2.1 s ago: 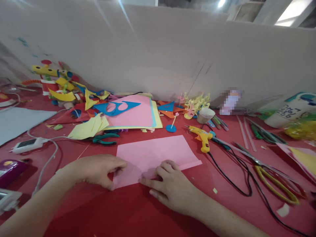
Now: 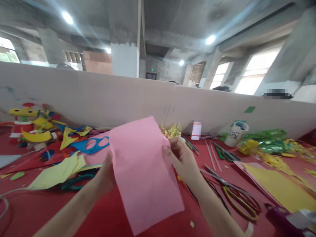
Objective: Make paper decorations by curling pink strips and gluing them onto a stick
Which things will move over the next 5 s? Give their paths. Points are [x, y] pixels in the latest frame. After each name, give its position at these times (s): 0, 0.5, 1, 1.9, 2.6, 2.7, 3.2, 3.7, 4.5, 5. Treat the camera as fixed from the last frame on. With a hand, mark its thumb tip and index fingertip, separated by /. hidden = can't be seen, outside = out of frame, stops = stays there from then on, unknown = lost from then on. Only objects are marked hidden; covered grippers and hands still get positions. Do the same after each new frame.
pink paper sheet: [144, 171] [149, 174] [148, 177] [138, 153] [124, 143] [118, 139] [109, 138] [111, 139] [111, 141] [112, 142]
scissors with red and yellow handles: [232, 192] [232, 192] [232, 192] [232, 192] [232, 192] [232, 192] [232, 192] [232, 192] [227, 169] [221, 158]
right hand: [166, 148]/[169, 151] [174, 140]/[169, 146] [177, 139]/[177, 144] [163, 149]/[165, 155] [160, 151]/[164, 161] [167, 147]/[168, 159] [200, 160]/[199, 164] [217, 167]/[221, 171] [219, 149]/[221, 150] [218, 144]/[223, 145]

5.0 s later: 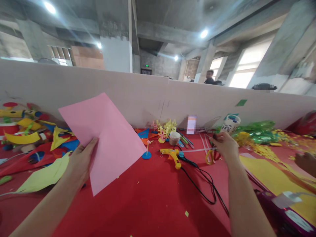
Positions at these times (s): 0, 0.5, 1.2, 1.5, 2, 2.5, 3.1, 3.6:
pink paper sheet: [104, 140] [104, 140] [100, 138] [94, 135] [93, 135] [95, 133] [88, 133] [91, 133]
scissors with red and yellow handles: [213, 150] [215, 137] [148, 166] [148, 181] [141, 192] [146, 174] [140, 168] [141, 168]
left hand: [102, 140]/[101, 138] [102, 141]/[101, 138] [95, 138]/[95, 136] [89, 137]/[90, 133] [88, 138]/[89, 134] [92, 134]/[91, 132] [86, 136]/[86, 134] [89, 136]/[89, 133]
right hand: [211, 137]/[215, 137] [217, 130]/[221, 131] [141, 163]/[144, 159] [138, 176]/[140, 175] [151, 208]/[152, 192] [139, 175]/[141, 178] [146, 164]/[150, 180] [145, 165]/[150, 180]

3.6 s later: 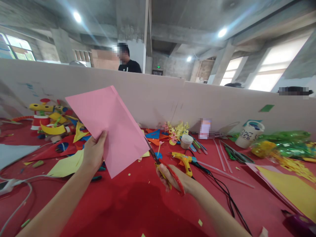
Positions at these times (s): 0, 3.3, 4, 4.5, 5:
pink paper sheet: [110, 128] [118, 130] [125, 135] stops
scissors with red and yellow handles: [162, 167] [166, 160] stops
left hand: [109, 131]/[108, 128] [115, 132]/[115, 128] [121, 137]/[121, 132] [123, 138]/[123, 132] [123, 138]/[123, 132]
right hand: [160, 164]/[163, 179] [159, 163]/[167, 172] [161, 163]/[165, 174] [164, 159]/[167, 172] [162, 161]/[169, 171]

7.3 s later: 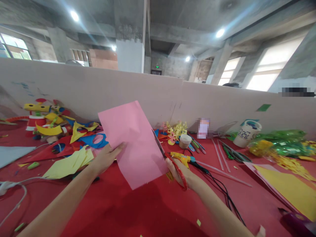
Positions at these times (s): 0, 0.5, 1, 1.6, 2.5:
pink paper sheet: [133, 143] [136, 144] [143, 138] [140, 141] [140, 136]
scissors with red and yellow handles: [168, 160] [169, 159] [178, 155] [176, 155] [173, 153]
left hand: [127, 143]/[130, 141] [129, 145]/[131, 140] [134, 132]/[138, 128] [131, 133]/[135, 127] [132, 133]/[135, 129]
right hand: [164, 158]/[168, 170] [165, 157]/[172, 168] [174, 150]/[178, 163] [174, 152]/[176, 165] [169, 150]/[175, 164]

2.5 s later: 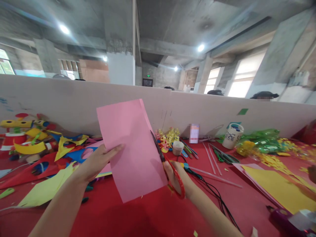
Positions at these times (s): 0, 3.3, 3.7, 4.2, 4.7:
pink paper sheet: [132, 149] [144, 167] [144, 171] [141, 173] [147, 172]
left hand: [124, 146]/[127, 141] [131, 151]/[136, 146] [131, 151]/[136, 146] [129, 146]/[131, 142] [134, 151]/[138, 146]
right hand: [161, 161]/[169, 175] [166, 158]/[160, 173] [167, 159]/[171, 174] [163, 160]/[168, 175] [168, 158]/[167, 176]

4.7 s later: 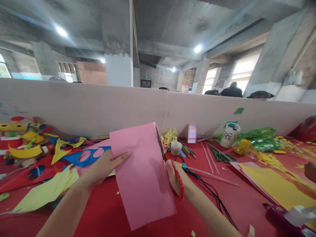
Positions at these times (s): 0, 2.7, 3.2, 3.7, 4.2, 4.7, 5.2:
pink paper sheet: [143, 173] [88, 194] stops
scissors with red and yellow handles: [167, 161] hidden [207, 173] hidden hidden [211, 163] [211, 163]
thin pink paper strip: hidden [160, 186] [155, 195] [170, 211] [176, 192] [175, 167] [173, 190]
left hand: [131, 153]/[135, 147] [117, 161]/[117, 157] [136, 215]/[135, 220] outside [153, 202]/[156, 205] [148, 166]/[149, 167] [154, 159]/[152, 156]

